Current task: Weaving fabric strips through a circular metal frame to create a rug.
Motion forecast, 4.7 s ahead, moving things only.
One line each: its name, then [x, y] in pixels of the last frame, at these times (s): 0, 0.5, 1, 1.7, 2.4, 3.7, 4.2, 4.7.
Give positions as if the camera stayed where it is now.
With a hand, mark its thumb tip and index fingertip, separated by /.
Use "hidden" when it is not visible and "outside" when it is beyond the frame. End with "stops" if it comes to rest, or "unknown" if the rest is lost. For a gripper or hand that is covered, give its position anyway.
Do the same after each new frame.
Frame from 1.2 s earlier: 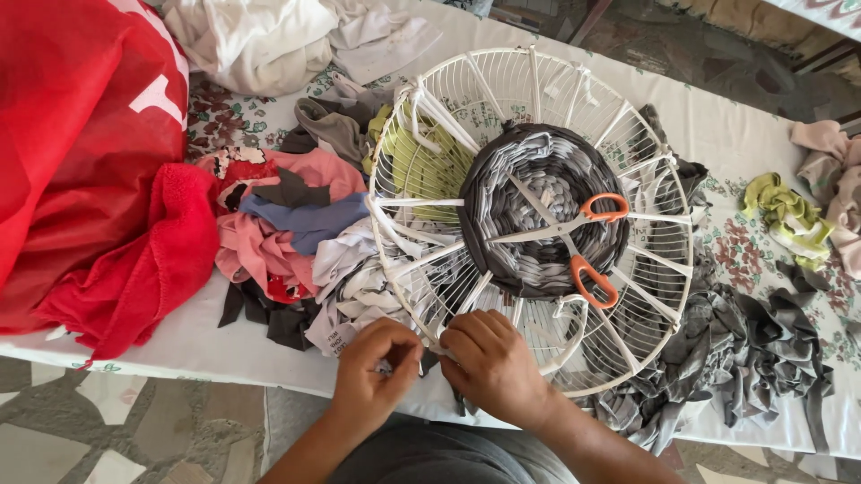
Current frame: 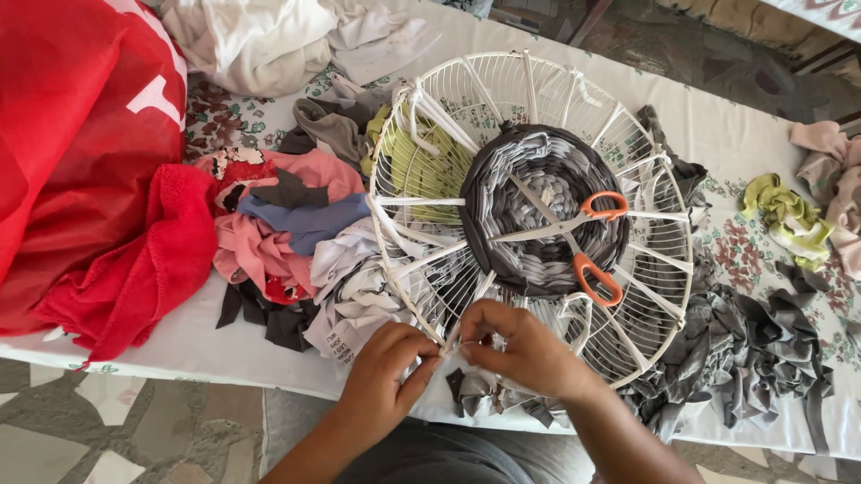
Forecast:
white fabric strip: [461, 317] [461, 316] [463, 304] [460, 311] [464, 305] [467, 296] [460, 309] [464, 306]
right hand: [467, 354]/[467, 346] [476, 279]/[475, 265] [448, 352]/[444, 345] [449, 362]/[449, 346] [457, 359]/[452, 350] [450, 352]/[447, 350] [445, 357]/[443, 346] [458, 357]/[452, 355]

